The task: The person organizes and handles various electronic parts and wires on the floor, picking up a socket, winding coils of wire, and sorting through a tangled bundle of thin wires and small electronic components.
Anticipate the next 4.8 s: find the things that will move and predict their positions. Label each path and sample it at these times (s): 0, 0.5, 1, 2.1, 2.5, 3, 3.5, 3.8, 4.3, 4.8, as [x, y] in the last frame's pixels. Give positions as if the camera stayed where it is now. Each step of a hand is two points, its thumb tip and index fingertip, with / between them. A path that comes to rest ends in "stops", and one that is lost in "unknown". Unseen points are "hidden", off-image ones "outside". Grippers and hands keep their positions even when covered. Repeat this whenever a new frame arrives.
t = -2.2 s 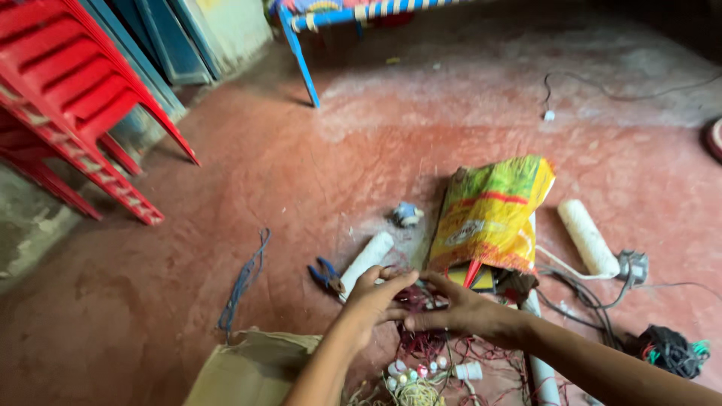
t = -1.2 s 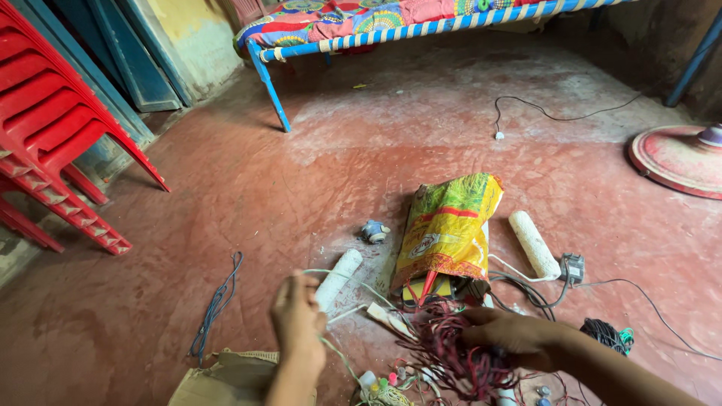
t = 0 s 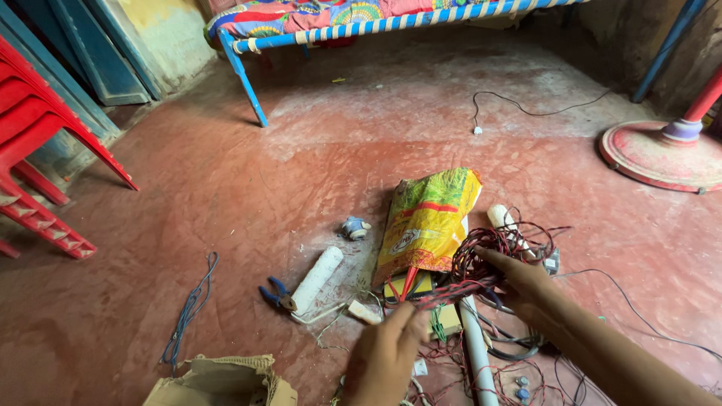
large red and black wire bundle: [491, 257] [414, 298] [422, 285] outside outside outside outside stops
thin red and black twisted wire: [508, 374] [508, 374] [508, 374] [508, 374] [508, 374] [508, 374] outside [432, 399] [465, 279] [523, 327]
tangled yellowish string lights with colored bulbs: hidden outside outside outside outside outside outside outside [366, 401] [366, 401]
left hand: [425, 314]/[423, 321] [317, 271]/[332, 283] [416, 329]/[395, 328] outside outside [222, 399]/[216, 394] outside/[406, 386] outside/[387, 385] [446, 284]/[445, 244] [423, 355]/[415, 362]
right hand: [479, 249]/[479, 253] [427, 303]/[419, 294] [416, 300]/[412, 278] outside outside outside/[241, 398] outside [439, 394]/[443, 389] [445, 255]/[440, 255] [508, 278]/[492, 297]

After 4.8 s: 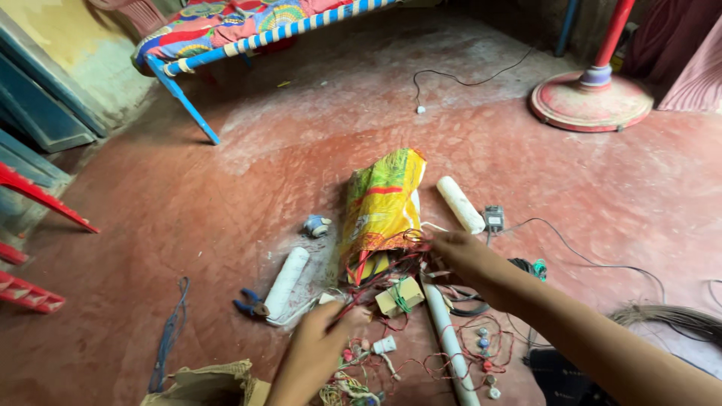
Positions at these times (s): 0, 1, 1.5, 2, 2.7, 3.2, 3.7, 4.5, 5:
thin red and black twisted wire: [395, 265] [420, 249] [422, 257] [412, 251] [401, 245] [399, 264] [419, 234] [411, 211] [392, 275]
left hand: [361, 316]/[357, 325] [408, 225]/[408, 223] [438, 252]/[394, 213] [378, 234]/[400, 233] [380, 249]/[379, 235] [390, 240]/[379, 238] [403, 244]/[397, 253] [407, 244]/[405, 257] [391, 246]/[382, 263]
right hand: [424, 236]/[417, 256] [419, 260]/[413, 249] [416, 267]/[413, 261] [409, 238]/[406, 238] [395, 253]/[394, 252] [403, 281]/[397, 281] [415, 235]/[416, 225] [409, 210]/[401, 212] [396, 272]/[382, 275]

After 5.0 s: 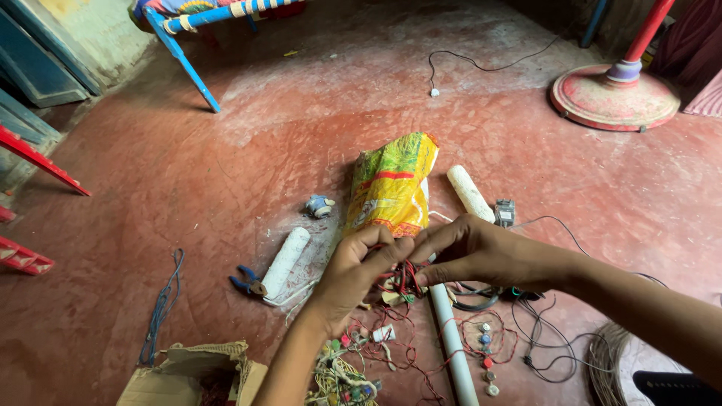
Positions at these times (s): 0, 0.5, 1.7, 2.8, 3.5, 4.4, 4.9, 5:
thin red and black twisted wire: [404, 274] [438, 228] [459, 234] [441, 281] [412, 250] [402, 253] [405, 261] [401, 259]
left hand: [416, 250]/[404, 268] [419, 247]/[408, 261] [458, 283]/[462, 291] [429, 248]/[420, 272] [401, 236]/[404, 252] [388, 222]/[396, 250] [393, 224]/[384, 269] [377, 217]/[374, 257]
right hand: [423, 282]/[405, 282] [443, 230]/[449, 225] [460, 231]/[461, 228] [456, 292]/[448, 286] [426, 271]/[419, 277] [409, 242]/[400, 234] [409, 272]/[408, 258] [412, 267]/[406, 258]

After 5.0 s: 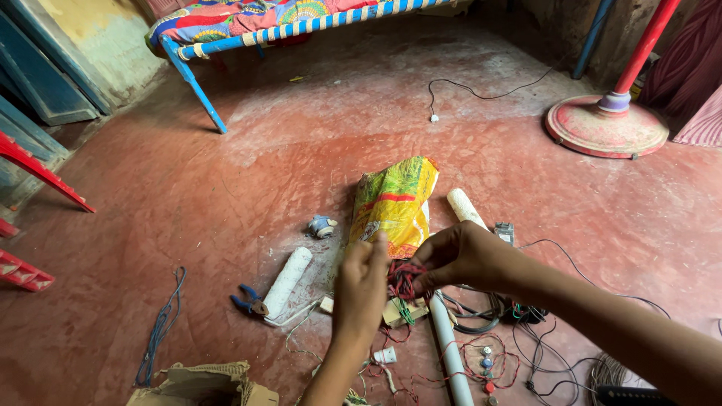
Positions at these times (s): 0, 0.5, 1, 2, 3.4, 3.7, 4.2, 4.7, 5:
thin red and black twisted wire: [405, 277] [421, 234] [384, 280] [405, 252] [401, 287] [424, 217] [425, 292] [394, 262] [432, 226]
left hand: [381, 236]/[378, 275] [438, 277]/[420, 292] [374, 244]/[389, 252] [398, 259]/[409, 282] [393, 269]/[388, 272] [407, 274]/[422, 288] [400, 284]/[392, 288] [386, 266]/[406, 289] [409, 261]/[404, 275]
right hand: [416, 285]/[409, 276] [430, 229]/[434, 224] [402, 283]/[397, 275] [418, 264]/[414, 264] [413, 287]/[401, 282] [436, 229]/[424, 229] [426, 280]/[419, 275] [407, 274]/[401, 270] [436, 220]/[442, 209]

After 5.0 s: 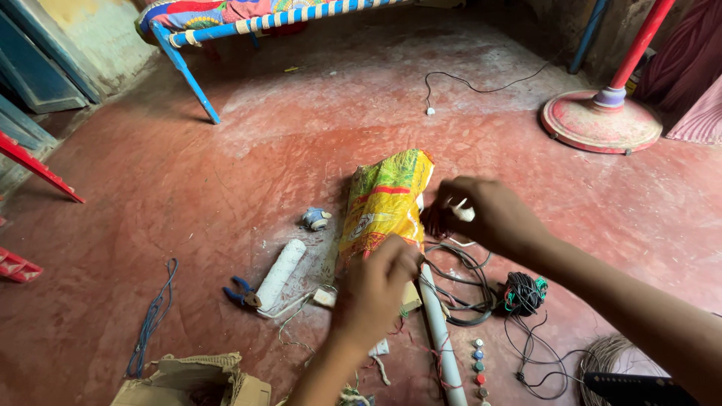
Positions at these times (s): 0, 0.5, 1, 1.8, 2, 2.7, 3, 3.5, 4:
thin red and black twisted wire: [435, 218] [427, 198] [402, 218] [429, 229] [413, 293] [422, 265] [432, 243] [437, 239] [415, 227]
left hand: [412, 253]/[406, 267] [429, 249]/[432, 271] [395, 240]/[402, 259] [430, 273]/[429, 287] [411, 259]/[399, 272] [422, 236]/[405, 239] [395, 217]/[390, 236] [415, 259]/[406, 266] [416, 280]/[413, 283]
right hand: [439, 212]/[446, 201] [432, 194]/[432, 192] [416, 236]/[410, 231] [441, 219]/[439, 214] [425, 278]/[422, 269] [440, 260]/[433, 249] [447, 239]/[430, 239] [448, 244]/[434, 234] [432, 227]/[429, 228]

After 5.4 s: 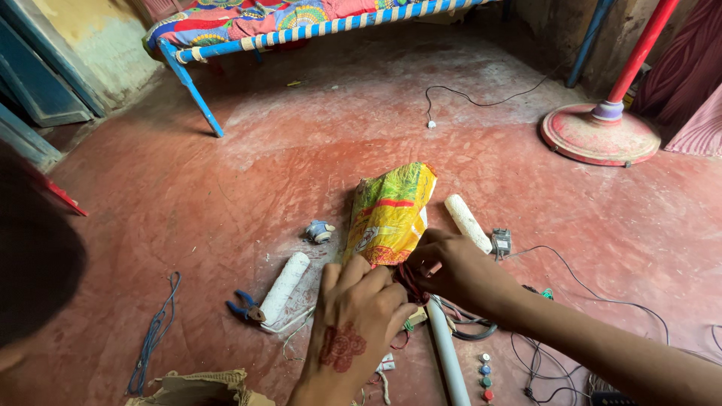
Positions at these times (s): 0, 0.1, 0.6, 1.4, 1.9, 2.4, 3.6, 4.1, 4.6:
thin red and black twisted wire: [411, 282] [410, 287] [395, 301] [352, 322] [349, 304] [281, 311] hidden hidden hidden
left hand: [413, 308]/[401, 297] [412, 312]/[396, 297] [403, 294]/[406, 275] [333, 308]/[338, 303] [341, 268]/[369, 278] [276, 281]/[284, 302] [372, 362]/[366, 334] [394, 341]/[387, 336] [395, 340]/[379, 359]
right hand: [417, 278]/[413, 271] [413, 286]/[409, 278] [409, 309]/[395, 294] [381, 325]/[374, 310] [368, 301]/[362, 292] [324, 309]/[312, 301] [492, 312]/[480, 306] [484, 310]/[472, 299] [462, 355]/[424, 301]

